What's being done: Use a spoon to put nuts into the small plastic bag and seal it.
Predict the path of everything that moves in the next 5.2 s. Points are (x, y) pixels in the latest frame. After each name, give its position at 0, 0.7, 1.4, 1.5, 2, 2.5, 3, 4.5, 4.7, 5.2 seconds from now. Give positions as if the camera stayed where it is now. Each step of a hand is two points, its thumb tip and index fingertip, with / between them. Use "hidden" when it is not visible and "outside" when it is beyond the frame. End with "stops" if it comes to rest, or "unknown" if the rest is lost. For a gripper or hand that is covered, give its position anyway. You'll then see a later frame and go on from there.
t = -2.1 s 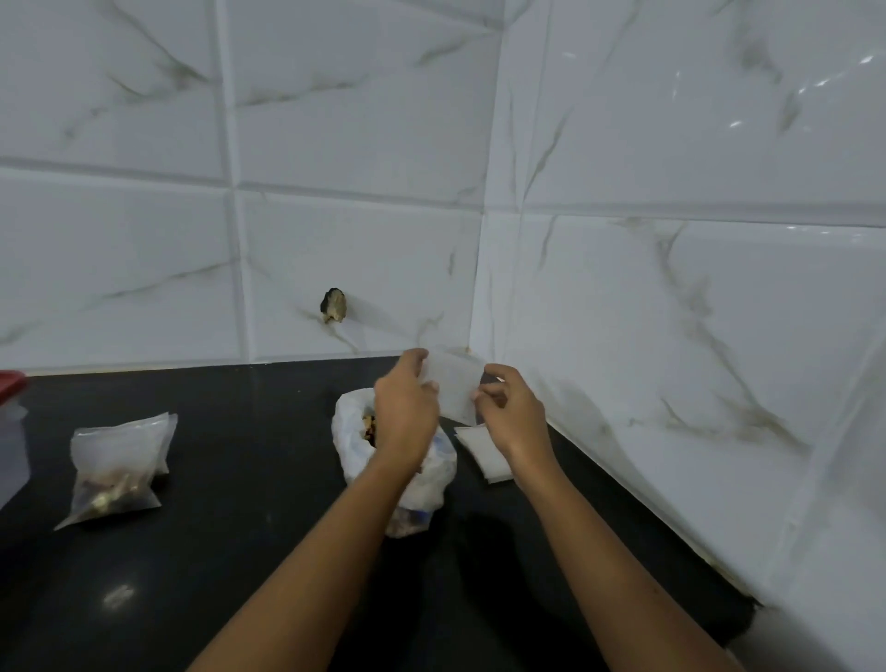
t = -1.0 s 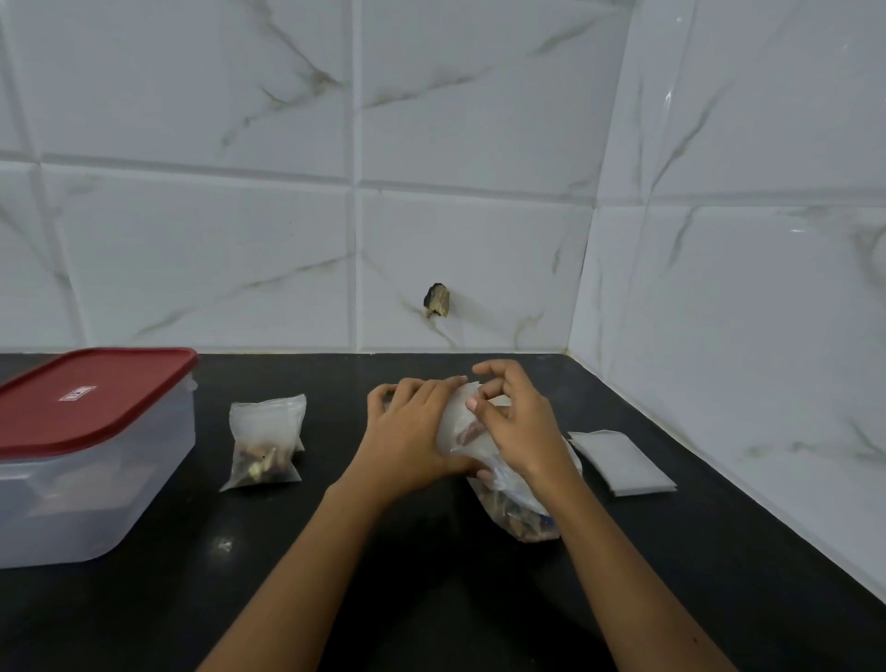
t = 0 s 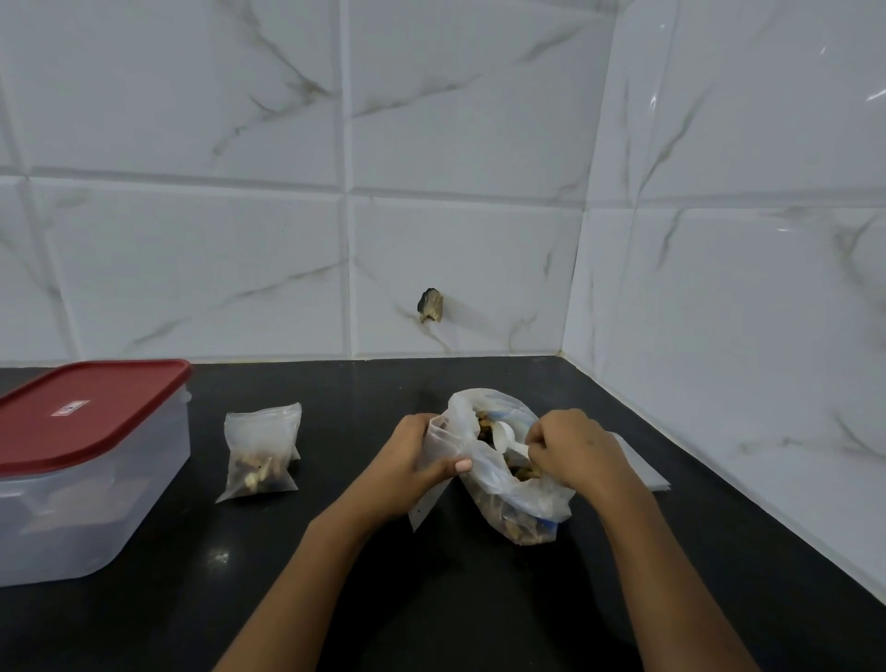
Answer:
small clear zip bag: (436, 464) (445, 482) (432, 458) (431, 452) (431, 450) (426, 453) (430, 466) (446, 481) (447, 481) (437, 466)
white plastic spoon: (514, 445) (515, 449) (531, 442) (532, 437) (525, 409) (490, 419) (473, 431) (500, 444) (505, 446) (521, 435)
left hand: (474, 456)/(448, 408) (475, 457)/(448, 419) (470, 446)/(443, 406) (474, 447)/(447, 402) (471, 444)/(448, 396) (472, 446)/(450, 400) (481, 458)/(451, 410) (461, 449)/(448, 422) (464, 450)/(451, 421) (472, 438)/(445, 411)
right hand: (533, 440)/(526, 447) (533, 427)/(518, 429) (565, 447)/(544, 445) (568, 443)/(545, 441) (560, 411)/(541, 409) (520, 418)/(501, 417) (490, 417)/(471, 420) (513, 432)/(498, 432) (521, 444)/(507, 440) (550, 447)/(534, 440)

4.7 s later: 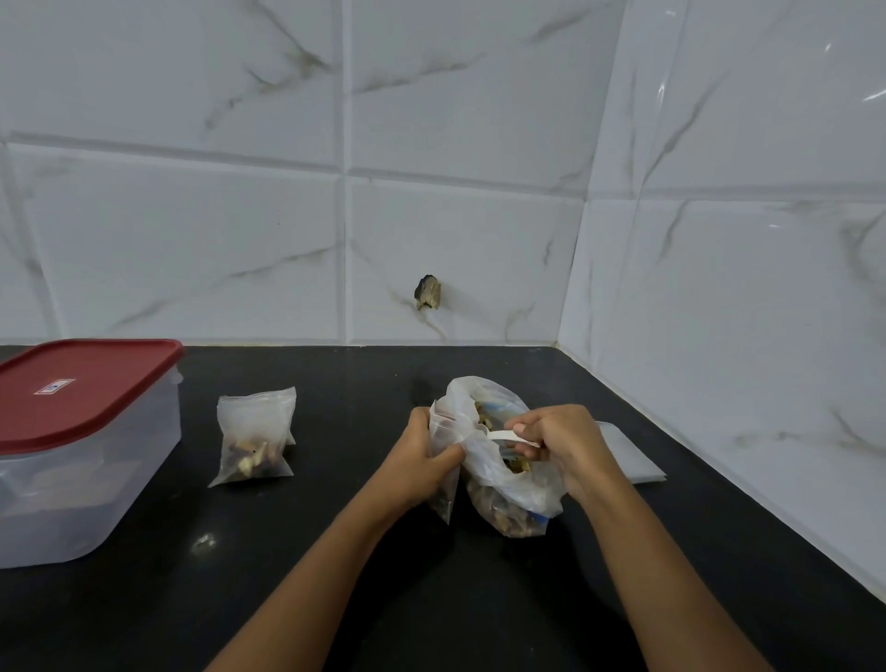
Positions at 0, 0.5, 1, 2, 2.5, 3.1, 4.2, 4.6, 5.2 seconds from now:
small clear zip bag: (446, 468) (436, 454) (432, 450) (434, 458) (435, 457) (440, 458) (459, 435) (454, 454) (471, 426)
white plastic spoon: (504, 435) (521, 424) (515, 396) (459, 415) (517, 405) (500, 420) (508, 431) (525, 425) (545, 400)
left hand: (463, 438)/(451, 409) (472, 426)/(445, 399) (481, 437)/(454, 402) (474, 436)/(449, 403) (473, 427)/(443, 395) (474, 430)/(454, 401) (488, 423)/(473, 394) (498, 421)/(471, 389) (500, 414)/(486, 378)
right hand: (520, 433)/(506, 429) (549, 437)/(533, 429) (547, 406)/(535, 398) (494, 411)/(466, 415) (538, 397)/(517, 393) (521, 410)/(502, 407) (520, 427)/(510, 428) (546, 435)/(534, 427) (571, 413)/(561, 403)

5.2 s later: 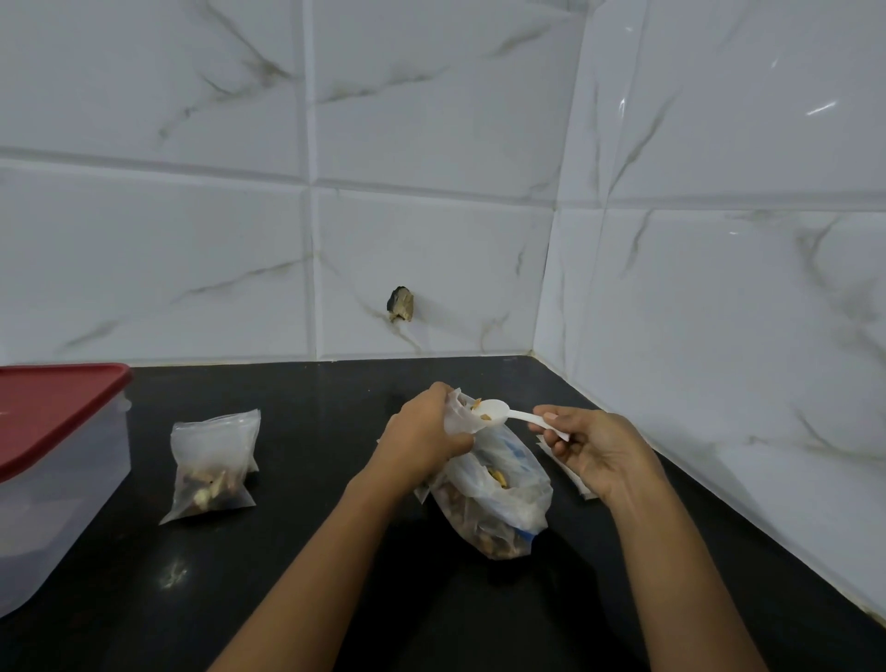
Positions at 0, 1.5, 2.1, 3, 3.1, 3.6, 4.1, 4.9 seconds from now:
small clear zip bag: (444, 443) (436, 427) (427, 422) (349, 461) stops
white plastic spoon: (518, 416) (489, 436) (491, 472) stops
left hand: (474, 430)/(460, 392) (471, 409)/(445, 389) (453, 409)/(423, 380) (334, 421)/(337, 421) (334, 424)/(340, 426) (335, 421)/(337, 421) (328, 418)/(336, 426) (325, 414)/(336, 424)
right hand: (546, 426)/(535, 416) (507, 423)/(491, 422) (469, 407)/(461, 390) (385, 416)/(380, 395) (387, 418)/(382, 394) (385, 421)/(398, 400) (366, 422)/(384, 394) (361, 430)/(369, 399)

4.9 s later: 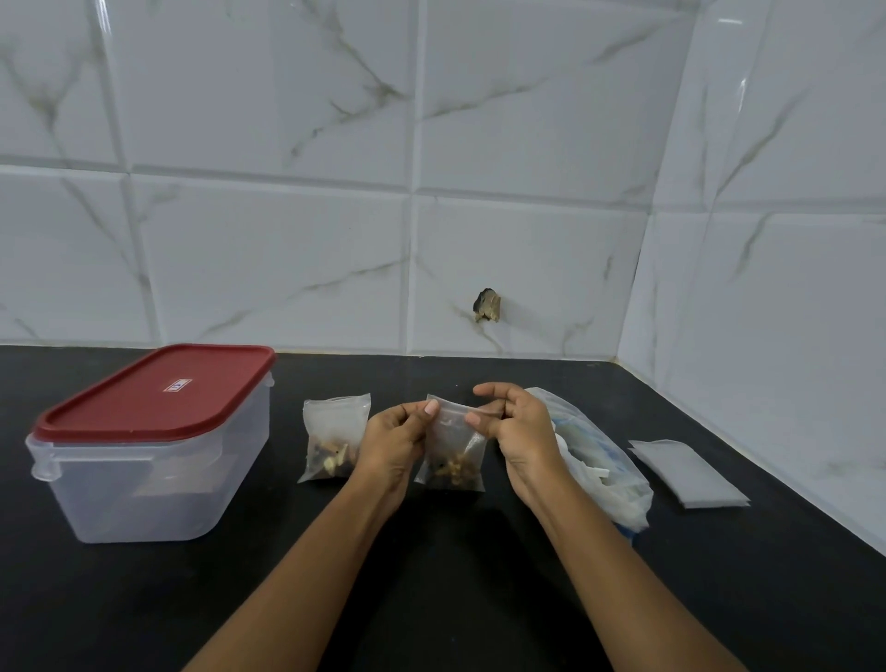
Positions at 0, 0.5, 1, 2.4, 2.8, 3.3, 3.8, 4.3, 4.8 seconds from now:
small clear zip bag: (453, 446) (453, 448) (449, 447) (324, 461) stops
small clear zip bag: hidden hidden hidden hidden hidden hidden (684, 451) (660, 404) (512, 428)
left hand: (433, 401)/(443, 411) (443, 414)/(449, 413) (426, 414)/(434, 422) (363, 398)/(336, 364) (523, 384)/(497, 347) (706, 460)/(657, 411) (698, 467)/(642, 429) (617, 403)/(618, 361) (488, 413)/(518, 380)
right hand: (465, 419)/(472, 390) (472, 419)/(480, 395) (468, 425)/(482, 404) (410, 402)/(398, 370) (593, 382)/(582, 351) (732, 443)/(714, 416) (722, 463)/(702, 440) (696, 403)/(690, 380) (527, 399)/(535, 396)

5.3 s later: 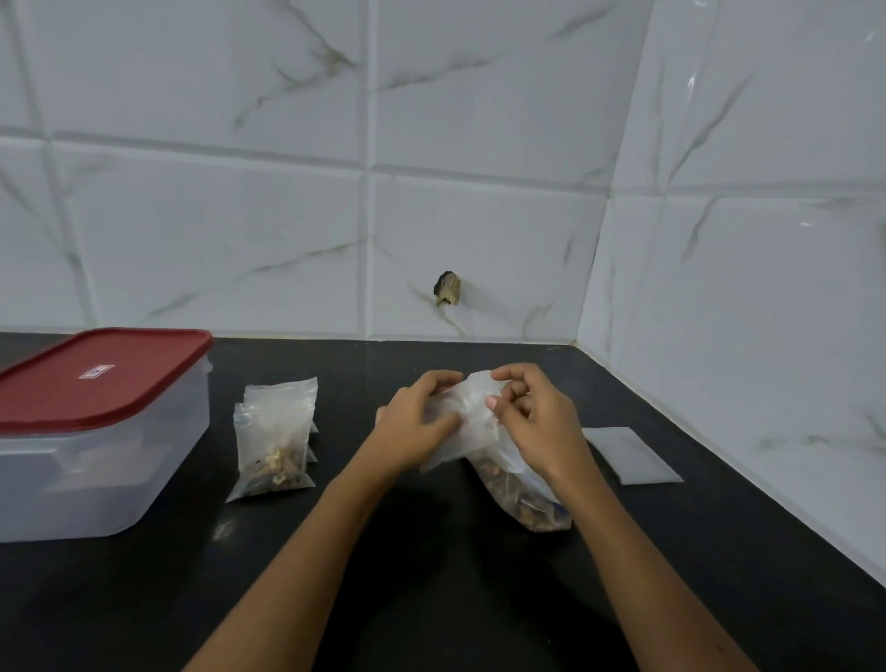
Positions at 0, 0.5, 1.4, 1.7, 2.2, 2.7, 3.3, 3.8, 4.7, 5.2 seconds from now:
small clear zip bag: (462, 418) (466, 413) (482, 466) (463, 468) (458, 468) (463, 472) (468, 469) (456, 446) (455, 441) (453, 433)
white plastic spoon: hidden hidden (528, 425) (528, 418) (528, 436) (541, 449) (540, 450) (560, 439) (523, 402) (494, 411)
left hand: (479, 423)/(468, 377) (498, 433)/(481, 379) (519, 485)/(523, 422) (495, 479)/(495, 438) (490, 468)/(495, 436) (492, 468)/(503, 435) (501, 469)/(506, 438) (503, 456)/(481, 398) (495, 440)/(479, 399) (498, 442)/(483, 400)
right hand: (490, 395)/(491, 377) (491, 373)/(474, 349) (540, 418)/(537, 423) (550, 404)/(536, 399) (549, 428)/(533, 414) (556, 431)/(544, 430) (565, 445)/(546, 451) (586, 440)/(568, 436) (552, 399)/(538, 402) (506, 391)/(488, 398)

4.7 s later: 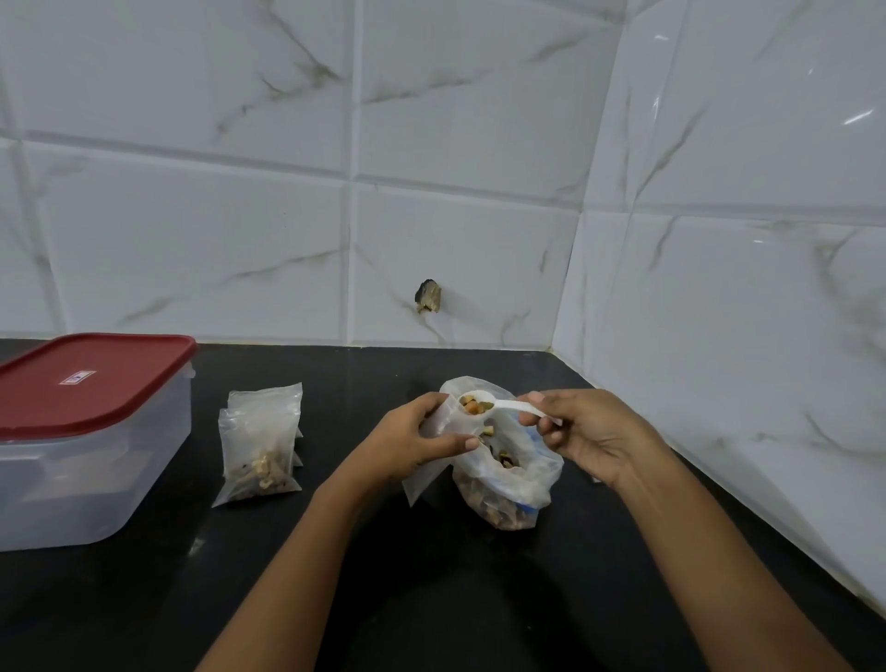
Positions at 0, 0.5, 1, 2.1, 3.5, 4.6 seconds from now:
white plastic spoon: (504, 405) (477, 414) (487, 385) (513, 439) (472, 421) (514, 418)
left hand: (477, 441)/(462, 403) (480, 443)/(465, 404) (480, 424)/(462, 396) (468, 430)/(438, 405) (485, 440)/(452, 409) (467, 438)/(436, 403)
right hand: (530, 402)/(517, 405) (488, 394)/(471, 402) (518, 376)/(497, 375) (536, 440)/(522, 442) (480, 402)/(466, 408) (527, 407)/(517, 405)

